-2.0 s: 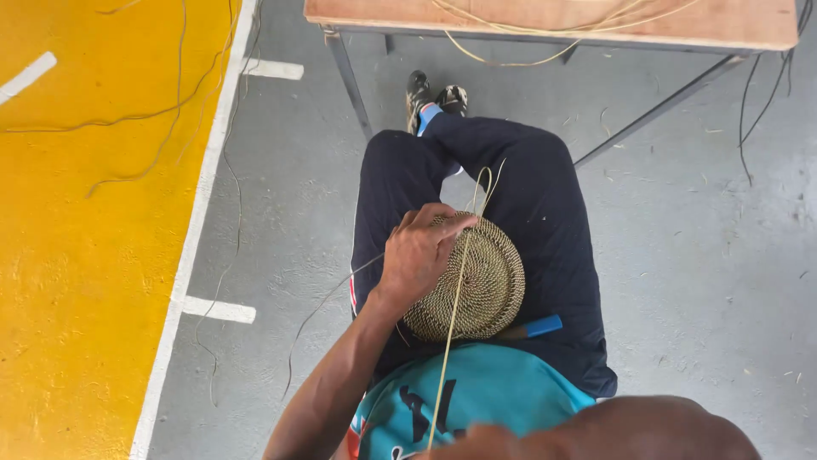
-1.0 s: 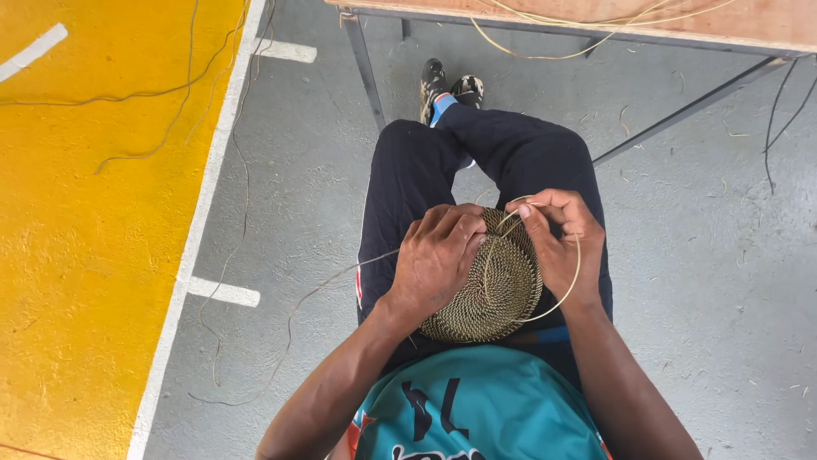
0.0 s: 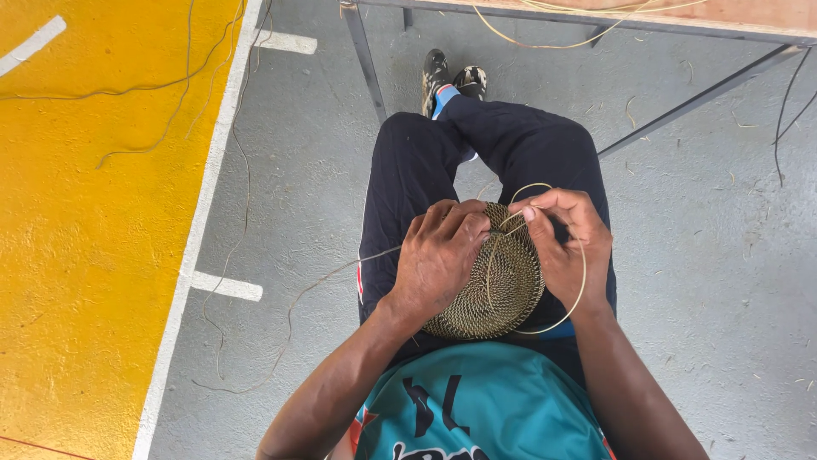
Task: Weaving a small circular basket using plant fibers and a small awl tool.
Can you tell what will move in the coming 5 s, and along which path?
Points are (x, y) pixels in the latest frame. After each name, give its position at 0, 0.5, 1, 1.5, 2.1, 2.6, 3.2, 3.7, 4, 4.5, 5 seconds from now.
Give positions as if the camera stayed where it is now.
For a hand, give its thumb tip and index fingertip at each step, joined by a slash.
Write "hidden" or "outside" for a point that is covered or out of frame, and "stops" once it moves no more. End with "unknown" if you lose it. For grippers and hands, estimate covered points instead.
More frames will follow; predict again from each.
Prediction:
pale weaving fiber strand: (582, 281) (579, 287) (563, 287) (590, 281) (580, 269) (551, 236) (536, 294) (529, 307) (553, 279) (550, 145) (480, 160)
left hand: (485, 236)/(480, 222) (483, 236)/(480, 222) (483, 236)/(482, 223) (482, 235)/(481, 223) (483, 236)/(477, 224) (477, 229)/(475, 220) (477, 227)/(472, 221) (478, 236)/(496, 225) (471, 233)/(488, 222) (469, 229)/(468, 223) (469, 228)/(490, 213)
right hand: (526, 211)/(535, 204) (525, 220)/(536, 210) (524, 216)/(537, 210) (526, 219)/(537, 210) (508, 219)/(507, 216) (481, 273)/(476, 263) (465, 313)/(461, 302) (436, 365)/(432, 349) (468, 342)/(459, 329) (500, 224)/(499, 218) (509, 218)/(513, 208)

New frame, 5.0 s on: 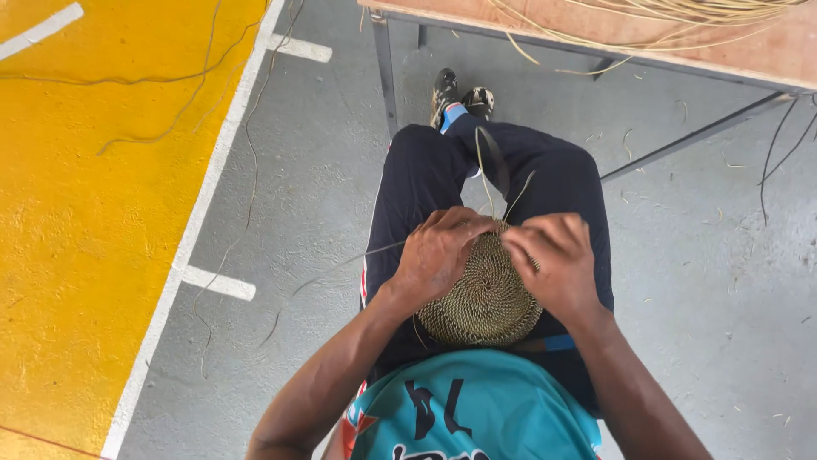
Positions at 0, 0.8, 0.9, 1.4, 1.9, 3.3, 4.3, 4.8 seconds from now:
pale weaving fiber strand: (488, 172) (555, 148) (553, 173) (511, 258) (582, 261) (573, 271) stops
left hand: (473, 238)/(494, 224) (475, 236)/(472, 229) (476, 238)/(471, 230) (480, 244)/(480, 227) (487, 241)/(483, 231) (487, 241)/(483, 229) stops
right hand: (512, 230)/(517, 221) (492, 250)/(492, 240) (491, 255)/(488, 248) (501, 232)/(495, 216) (525, 218)/(521, 215) (516, 234)/(515, 221) stops

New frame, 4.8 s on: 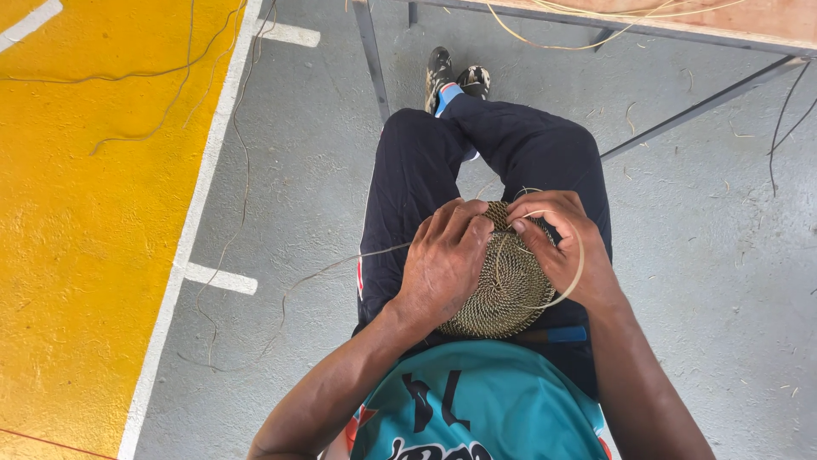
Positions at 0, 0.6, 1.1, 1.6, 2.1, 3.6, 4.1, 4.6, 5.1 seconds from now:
round woven basket: (493, 272) (479, 271) (478, 272) (476, 271) (482, 274) (483, 274) (477, 278) (473, 264) (487, 262)
pale weaving fiber strand: (580, 266) (580, 260) (558, 247) (556, 223) (525, 197) (439, 320) (582, 179) (641, 130) (578, 346)
blue-handled awl: (551, 335) (551, 335) (551, 335) (551, 335) (551, 335) (551, 335) (554, 338) (463, 335) (463, 335)
thin dark fiber strand: (352, 258) (349, 240) (350, 244) (349, 250) (357, 238) (357, 263) (368, 237) (391, 177) (359, 194)
left hand: (485, 240)/(482, 224) (474, 235)/(483, 219) (481, 232)/(477, 219) (476, 228)/(475, 222) (484, 234)/(486, 227) (477, 232)/(494, 220) (475, 228)/(466, 205) (496, 217)/(495, 204) (494, 240)/(479, 208)
right hand: (513, 227)/(512, 217) (509, 226)/(507, 220) (502, 221)/(499, 221) (515, 258)/(524, 244) (507, 213)/(508, 206) (420, 408)/(410, 387) (568, 358)/(561, 324) (494, 328)/(508, 313) (518, 238)/(533, 230)

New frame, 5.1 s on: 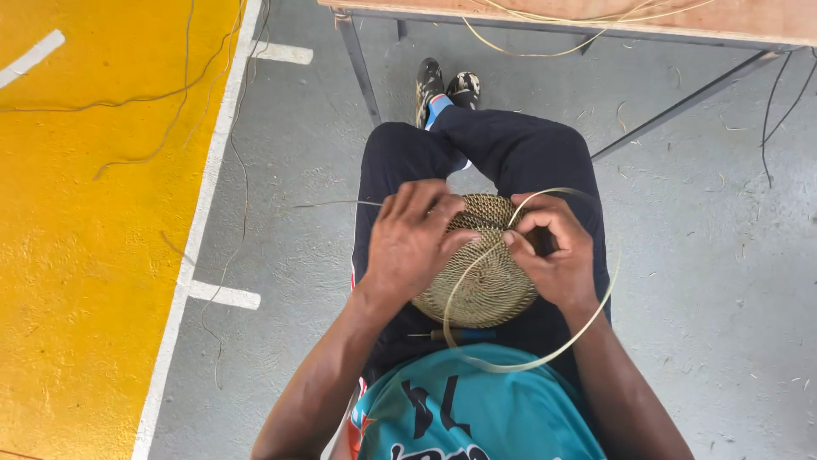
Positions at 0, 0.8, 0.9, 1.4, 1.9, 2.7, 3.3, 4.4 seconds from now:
pale weaving fiber strand: (568, 342) (633, 342) (634, 351) (644, 291) (602, 190) (489, 128) (564, 132) (523, 247)
thin dark fiber strand: (345, 201) (348, 299) (355, 279) (360, 268) (355, 249) (350, 234) (346, 247) (342, 249)
left hand: (479, 240)/(463, 210) (481, 233)/(447, 228) (486, 234)/(449, 226) (476, 228)/(471, 216) (479, 228)/(475, 216) (466, 227)/(498, 211) (480, 222)/(474, 217) (474, 220)/(473, 208)
right hand: (505, 237)/(519, 229) (512, 245)/(516, 232) (513, 245)/(515, 232) (507, 246)/(511, 228) (497, 240)/(502, 228) (504, 236)/(505, 229) (488, 276)/(491, 268) (506, 201)/(505, 190)

